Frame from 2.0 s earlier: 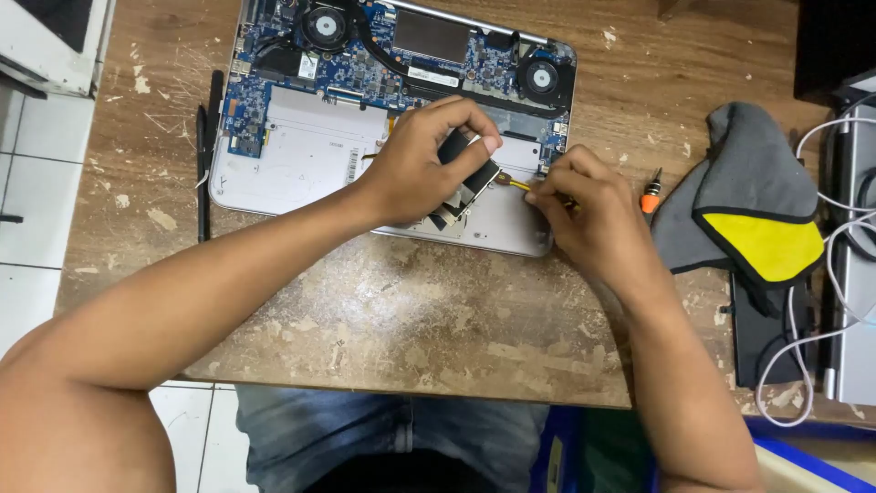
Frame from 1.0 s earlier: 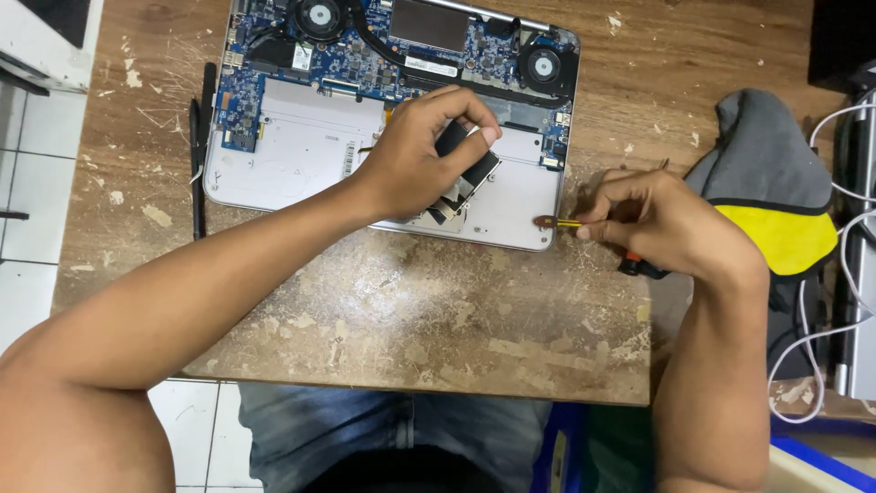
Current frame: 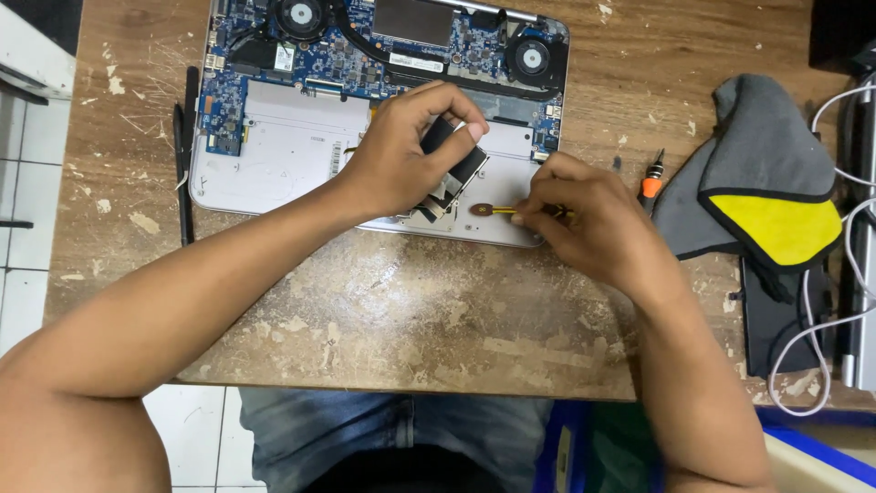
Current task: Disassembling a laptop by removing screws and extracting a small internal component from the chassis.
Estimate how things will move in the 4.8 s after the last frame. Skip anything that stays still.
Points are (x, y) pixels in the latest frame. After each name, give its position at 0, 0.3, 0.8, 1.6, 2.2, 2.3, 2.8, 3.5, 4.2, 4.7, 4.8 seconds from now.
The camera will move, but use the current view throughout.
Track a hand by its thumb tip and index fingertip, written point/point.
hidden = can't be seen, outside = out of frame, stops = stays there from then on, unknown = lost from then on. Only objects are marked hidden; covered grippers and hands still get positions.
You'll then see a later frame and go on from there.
yellow toothbrush: (515, 211) (513, 186) (511, 181) (522, 171) (574, 177) (575, 178) (572, 199) (569, 197) (575, 186) (565, 166) (561, 165)
right hand: (518, 219)/(519, 220) (516, 194)/(515, 197) (512, 188)/(522, 193) (524, 175)/(533, 183) (573, 186)/(582, 191) (571, 188)/(582, 193) (578, 213)/(574, 209) (576, 210)/(582, 213) (576, 194)/(583, 198) (575, 167)/(579, 174) (565, 169)/(579, 175)

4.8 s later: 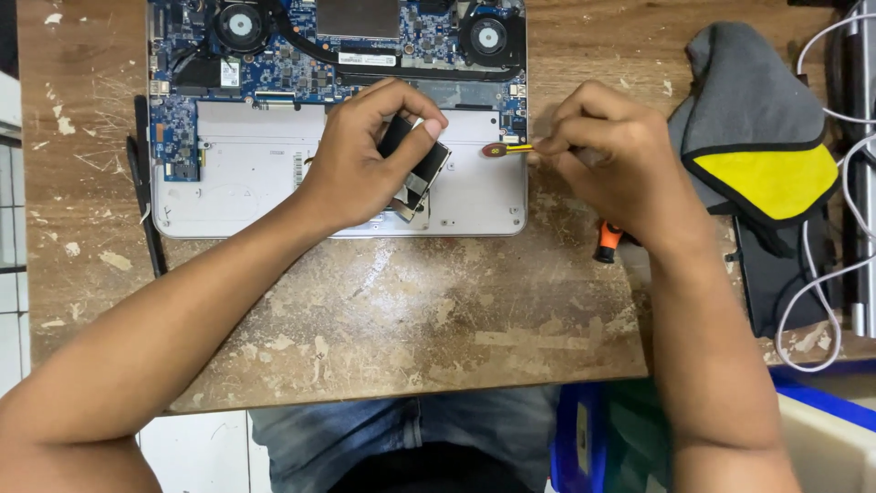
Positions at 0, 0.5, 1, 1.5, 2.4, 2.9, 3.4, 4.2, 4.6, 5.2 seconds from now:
yellow toothbrush: (528, 148) (536, 150) (487, 160) (495, 177) (512, 199) (549, 202) (509, 161) (498, 173) (487, 256) (471, 254)
right hand: (534, 152)/(547, 157) (551, 158)/(547, 158) (502, 166)/(502, 174) (517, 187)/(509, 187) (526, 209)/(519, 214) (564, 208)/(565, 217) (520, 170)/(521, 175) (507, 181)/(507, 184) (466, 204)/(477, 207) (454, 183)/(471, 200)

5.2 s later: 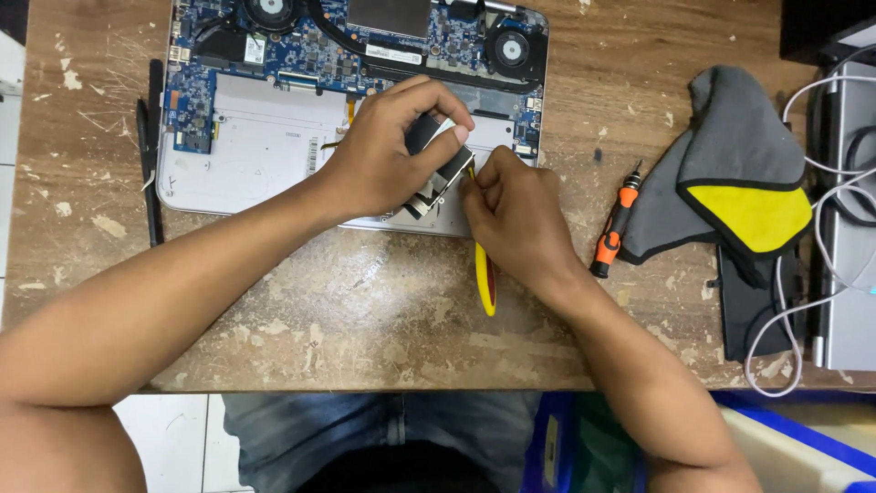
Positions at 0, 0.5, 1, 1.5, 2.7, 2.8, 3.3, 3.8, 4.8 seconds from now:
black and silver rectangular laptop component: (438, 166) (437, 165) (440, 163) (438, 160) (473, 140) (475, 137) (497, 151) (501, 154) (509, 144)
yellow toothbrush: (480, 253) (484, 257) (501, 265) (538, 150) (580, 212) stops
left hand: (464, 130)/(465, 130) (461, 129)/(463, 130) (461, 128)/(470, 125) (461, 125)/(474, 122) (448, 126)/(452, 84) (452, 134)/(456, 86) (470, 152)/(469, 151) (448, 142)/(477, 115) (469, 156)/(471, 118)
right hand: (468, 183)/(484, 201) (471, 188)/(490, 206) (489, 208)/(495, 209) (533, 158)/(544, 152) (500, 187)/(507, 169) (505, 181)/(515, 171) (551, 157)/(541, 139) (538, 183)/(535, 108) (545, 158)/(545, 146)

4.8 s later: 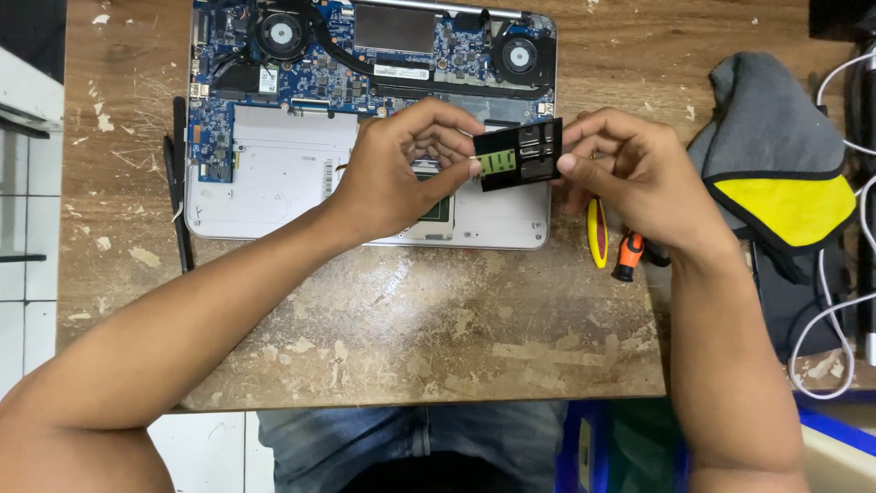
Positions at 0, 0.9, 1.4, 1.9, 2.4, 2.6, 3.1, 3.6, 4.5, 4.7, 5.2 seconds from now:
black and silver rectangular laptop component: (519, 155) (501, 168) (536, 249) (518, 175) (518, 216) (521, 219) (521, 220) (515, 226) stops
yellow toothbrush: (595, 216) (595, 216) (598, 207) (632, 164) (594, 188) (571, 189) (604, 185) (563, 200) (574, 204) (562, 208) (574, 203)
left hand: (479, 170)/(478, 133) (488, 213)/(506, 131) (518, 280)/(546, 215) (506, 216)/(523, 137) (508, 261)/(530, 182) (504, 263)/(533, 181) (502, 261)/(535, 176) (499, 261)/(535, 184) (499, 264)/(537, 192) stops
right hand: (557, 166)/(556, 153) (568, 164)/(562, 157) (598, 165)/(603, 155) (613, 174)/(617, 166) (560, 199)/(589, 203) (571, 195)/(602, 203) (571, 191)/(619, 202) (528, 209)/(547, 207) (540, 215)/(565, 219) (526, 219)/(542, 219) (538, 212)/(557, 214)

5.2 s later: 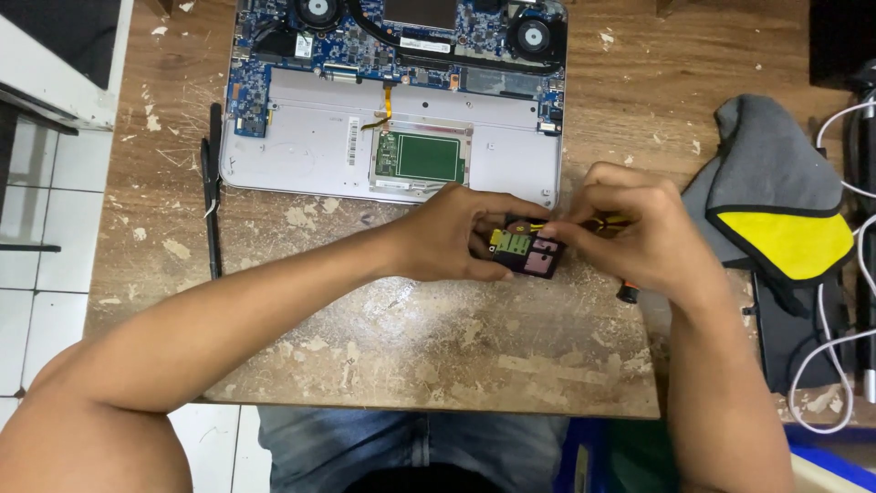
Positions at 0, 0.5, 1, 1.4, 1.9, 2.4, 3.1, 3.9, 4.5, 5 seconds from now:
yellow toothbrush: (586, 225) (571, 223) (586, 221) (589, 221) (578, 220) (570, 220) (572, 218) (588, 223) (580, 218) (573, 209)
left hand: (510, 281)/(549, 213) (506, 276)/(544, 212) (509, 284)/(548, 213) (510, 280)/(550, 214) (508, 280)/(538, 224) (507, 281)/(534, 229) (511, 273)/(537, 219) (512, 273)/(541, 213) (513, 270)/(536, 211) (516, 266)/(537, 199)
right hand: (551, 231)/(569, 234) (532, 221)/(551, 227) (548, 231)/(576, 234) (554, 226)/(587, 232) (541, 230)/(569, 233) (530, 228)/(560, 232) (536, 224)/(561, 227) (548, 233)/(584, 237) (538, 225)/(562, 227) (541, 212)/(566, 215)

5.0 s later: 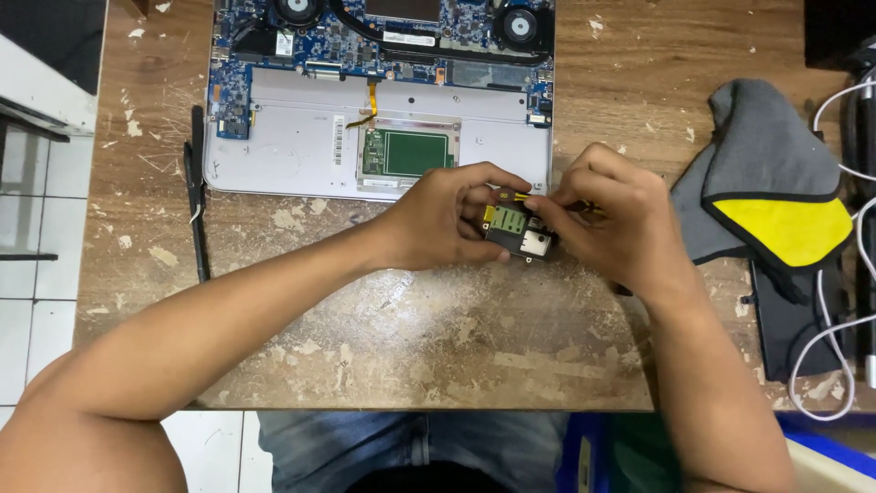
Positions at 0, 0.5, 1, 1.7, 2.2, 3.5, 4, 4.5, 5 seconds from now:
yellow toothbrush: (564, 203) (529, 191) (570, 220) (561, 231) (579, 211) (578, 212) (594, 208) (584, 206) (602, 207)
left hand: (508, 262)/(528, 193) (507, 259)/(527, 190) (506, 277)/(532, 212) (502, 273)/(534, 211) (506, 274)/(533, 211) (506, 269)/(532, 204) stops
right hand: (532, 206)/(557, 209) (530, 197)/(558, 202) (532, 227)/(560, 234) (524, 241)/(548, 245) (540, 220)/(568, 225) (541, 219)/(572, 223) (555, 213)/(600, 222) (543, 218)/(572, 222) (564, 212)/(607, 222)

